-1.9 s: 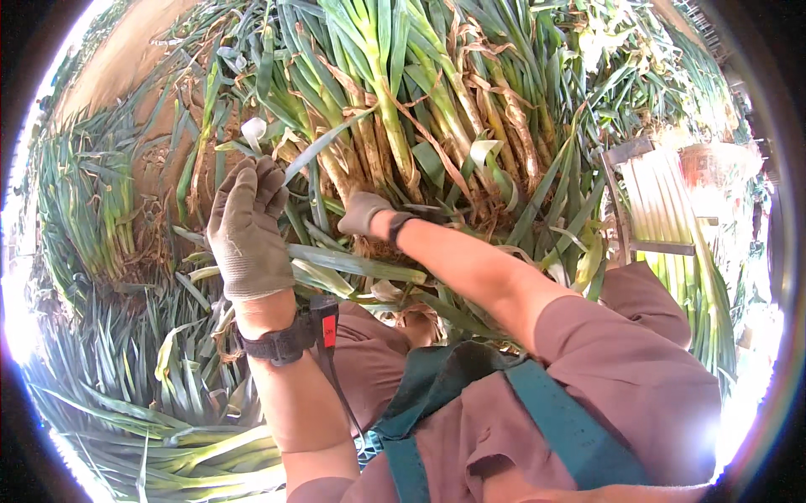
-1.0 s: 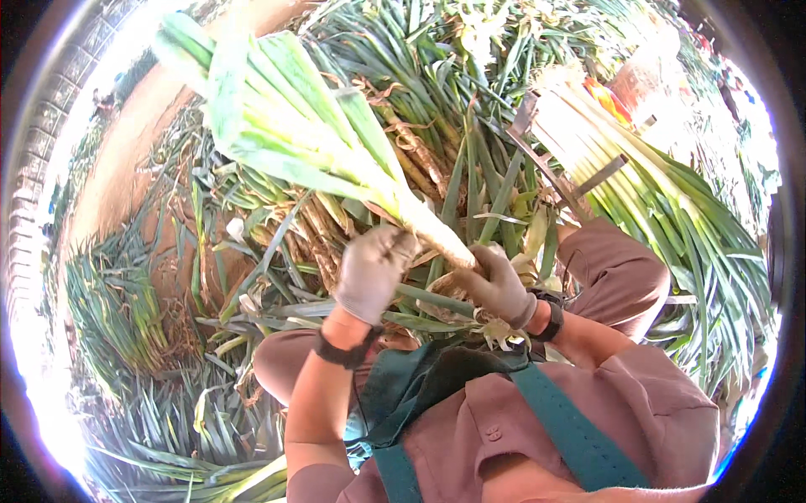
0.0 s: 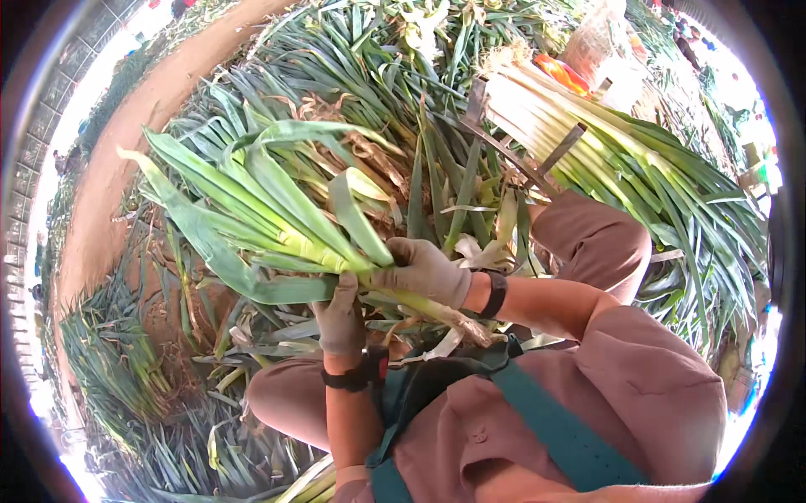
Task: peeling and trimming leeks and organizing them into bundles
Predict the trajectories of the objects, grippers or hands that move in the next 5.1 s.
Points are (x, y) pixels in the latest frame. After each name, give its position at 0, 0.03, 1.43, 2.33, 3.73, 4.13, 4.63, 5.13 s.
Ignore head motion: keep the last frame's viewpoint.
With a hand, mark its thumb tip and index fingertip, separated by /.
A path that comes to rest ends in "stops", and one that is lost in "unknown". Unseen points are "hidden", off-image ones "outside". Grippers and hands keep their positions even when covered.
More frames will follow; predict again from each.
leek: (343, 262) (343, 262) (316, 219) (199, 281) (218, 286) (218, 308) (225, 313) (217, 295)
left hand: (343, 268)/(331, 250) (345, 269)/(337, 252) (311, 236)/(301, 233) (163, 251)/(192, 207) (175, 241)/(177, 249) (167, 305)/(172, 307) (182, 293)/(188, 279) (211, 275)/(215, 277)
right hand: (370, 272)/(368, 258) (373, 269)/(371, 259) (399, 265)/(408, 227) (348, 301)/(330, 263) (341, 316)/(345, 288) (530, 323)/(529, 303) (378, 265)/(380, 255) (306, 237)/(319, 225)

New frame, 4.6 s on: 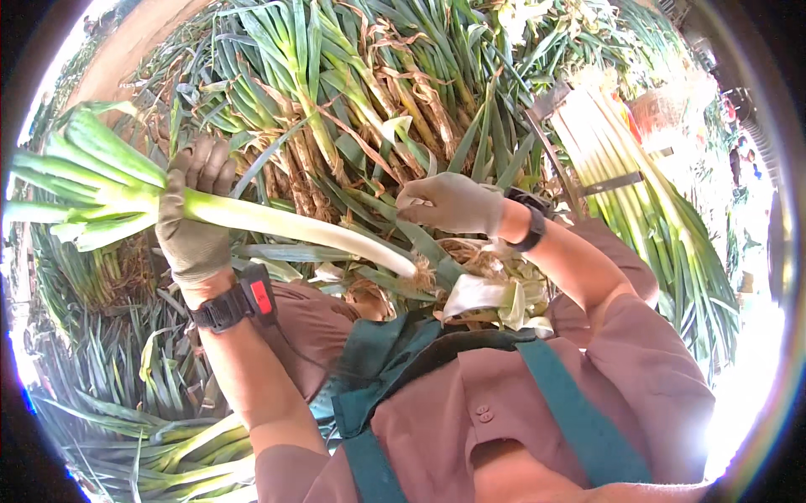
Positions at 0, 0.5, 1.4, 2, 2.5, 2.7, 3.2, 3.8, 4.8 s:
leek: (214, 209) (223, 201) (321, 196) (339, 212) (331, 187) (321, 173) (304, 241) (338, 193) (337, 204)
leek: (315, 119) (312, 110) (354, 159) (370, 168) (362, 139) (350, 126) (413, 52) (373, 159) (365, 175)
left hand: (171, 170)/(184, 155) (212, 159)/(216, 163) (337, 144)/(335, 135) (350, 153)/(345, 143) (337, 123)/(333, 111) (319, 111)/(317, 104) (296, 181)/(292, 168) (356, 123)/(346, 111) (347, 142)/(327, 96)
right hand: (404, 214)/(406, 204) (319, 156)/(336, 150) (406, 257)/(406, 208) (502, 256)/(522, 212) (414, 258)/(423, 240) (402, 244)/(419, 226) (439, 162)/(464, 143) (431, 253)/(445, 217) (418, 198)/(424, 203)

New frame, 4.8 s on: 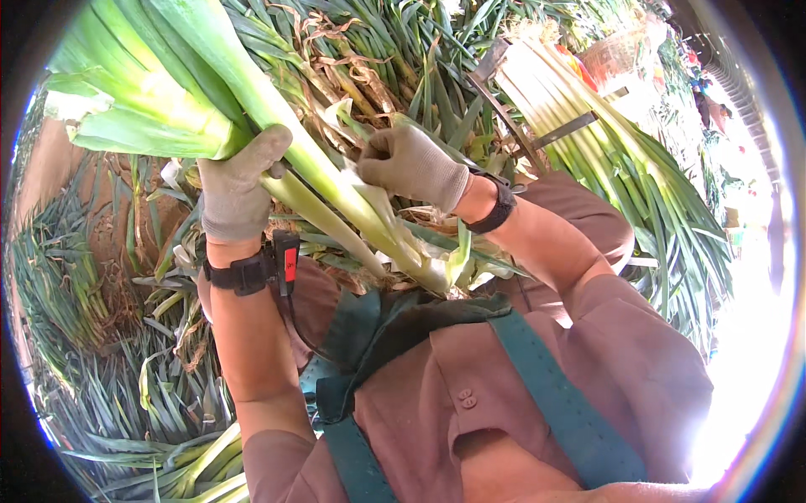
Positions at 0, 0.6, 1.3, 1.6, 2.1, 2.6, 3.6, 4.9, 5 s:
leek: (280, 186) (268, 177) (252, 154) (184, 120) (199, 189) (125, 224) hidden hidden hidden
leek: (302, 153) (287, 153) (274, 148) (239, 130) (226, 192) (153, 197) hidden hidden hidden
left hand: (279, 124)/(258, 88) (254, 113)/(235, 69) (238, 96)/(246, 94) (191, 76)/(192, 79) (146, 154)/(153, 157) (70, 222)/(80, 219) outside (141, 203)/(147, 190) (143, 203)/(149, 191)
right hand: (365, 171)/(373, 175) (367, 192)/(345, 200) (446, 266)/(435, 242) (357, 259)/(348, 190) (476, 301)/(476, 286) (512, 158)/(500, 121) (322, 70)/(320, 72) (267, 172)/(271, 166) (261, 179)/(265, 169)

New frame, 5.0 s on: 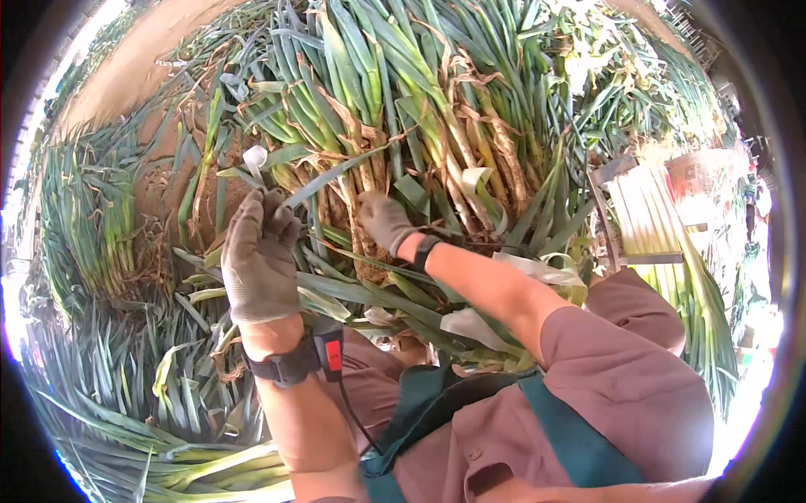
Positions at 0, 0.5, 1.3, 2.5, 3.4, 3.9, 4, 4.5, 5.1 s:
leek: (353, 151) (344, 135) (441, 208) (441, 247) (502, 221) (490, 249) (457, 243) (407, 217) (435, 247)
left hand: (245, 206)/(254, 192) (254, 194)/(265, 182) (434, 220)/(434, 204) (438, 274)/(432, 254) (474, 359)/(476, 347) (465, 218)/(454, 194) (484, 205)/(475, 180) (410, 201)/(417, 178) (447, 253)/(453, 209)
right hand: (362, 208)/(367, 198) (369, 186)/(363, 190) (502, 330)/(515, 303) (533, 326)/(536, 307) (570, 257)/(543, 237) (541, 269)/(513, 229) (513, 278)/(497, 243) (568, 351)/(566, 343) (511, 350)/(502, 336)

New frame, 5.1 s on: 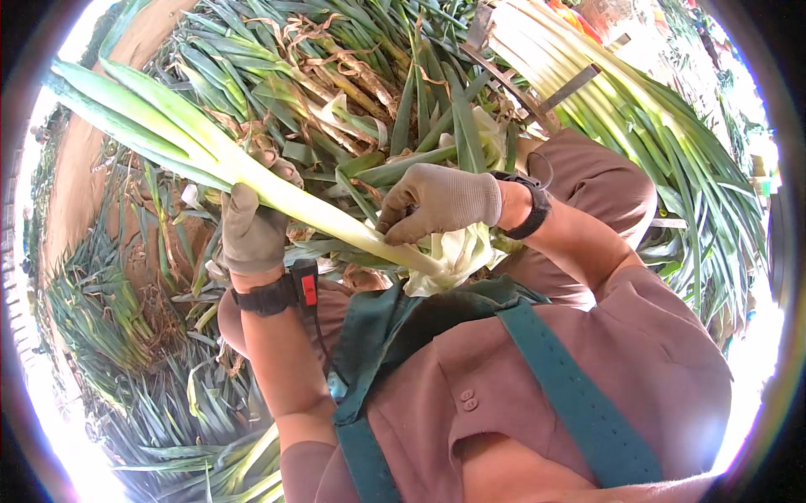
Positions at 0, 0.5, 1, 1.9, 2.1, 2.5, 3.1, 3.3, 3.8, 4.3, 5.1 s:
leek: (267, 186) (275, 193) (250, 201) (190, 232) (201, 246) (167, 259) (175, 287) (169, 278) (174, 265) (213, 220) (256, 195)
leek: hidden hidden hidden hidden hidden (248, 129) (248, 129) (261, 128) (237, 113) (273, 159) (306, 179)
left hand: (233, 187)/(260, 153) (253, 210)/(295, 171) (261, 190)/(300, 181) (142, 208)/(153, 212) (144, 230)/(155, 226) (108, 260)/(122, 261) (133, 283)/(155, 285) (135, 271)/(156, 272) (149, 245)/(162, 248) (203, 178)/(195, 172) (260, 154)/(260, 144)
right hand: (392, 241)/(387, 232) (393, 240)/(386, 239) (391, 213)/(382, 184) (387, 275)/(392, 274) (516, 282)/(502, 264) (436, 222)/(435, 197) (279, 167)/(288, 164) (281, 176)/(290, 156) (283, 143)/(292, 148) (404, 227)/(401, 197) (331, 175)/(318, 199)

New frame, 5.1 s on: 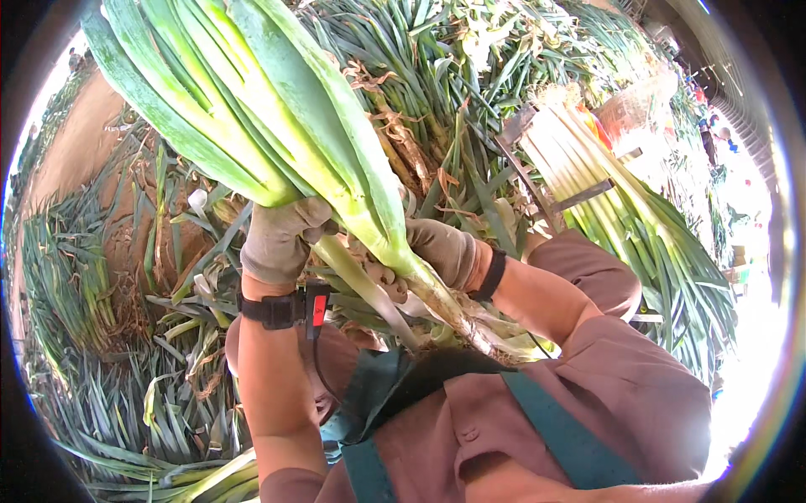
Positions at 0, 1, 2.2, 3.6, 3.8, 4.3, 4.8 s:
leek: (309, 233) (324, 244) (296, 236) (274, 247) (274, 253) (273, 262) (286, 256)
leek: (378, 236) (369, 225) (348, 134) (331, 245) (327, 252) (336, 280) (346, 255)
left hand: (330, 194)/(324, 183) (353, 214)/(345, 198) (305, 193)/(299, 190) (286, 202)/(275, 182) (278, 215)/(270, 189) (279, 242)/(262, 178) (310, 219)/(299, 196)
right hand: (385, 236)/(363, 255) (445, 274)/(452, 263) (382, 177)/(379, 190) (380, 248)/(353, 245) (365, 264)/(348, 259) (357, 274)/(345, 283) (444, 281)/(448, 272)

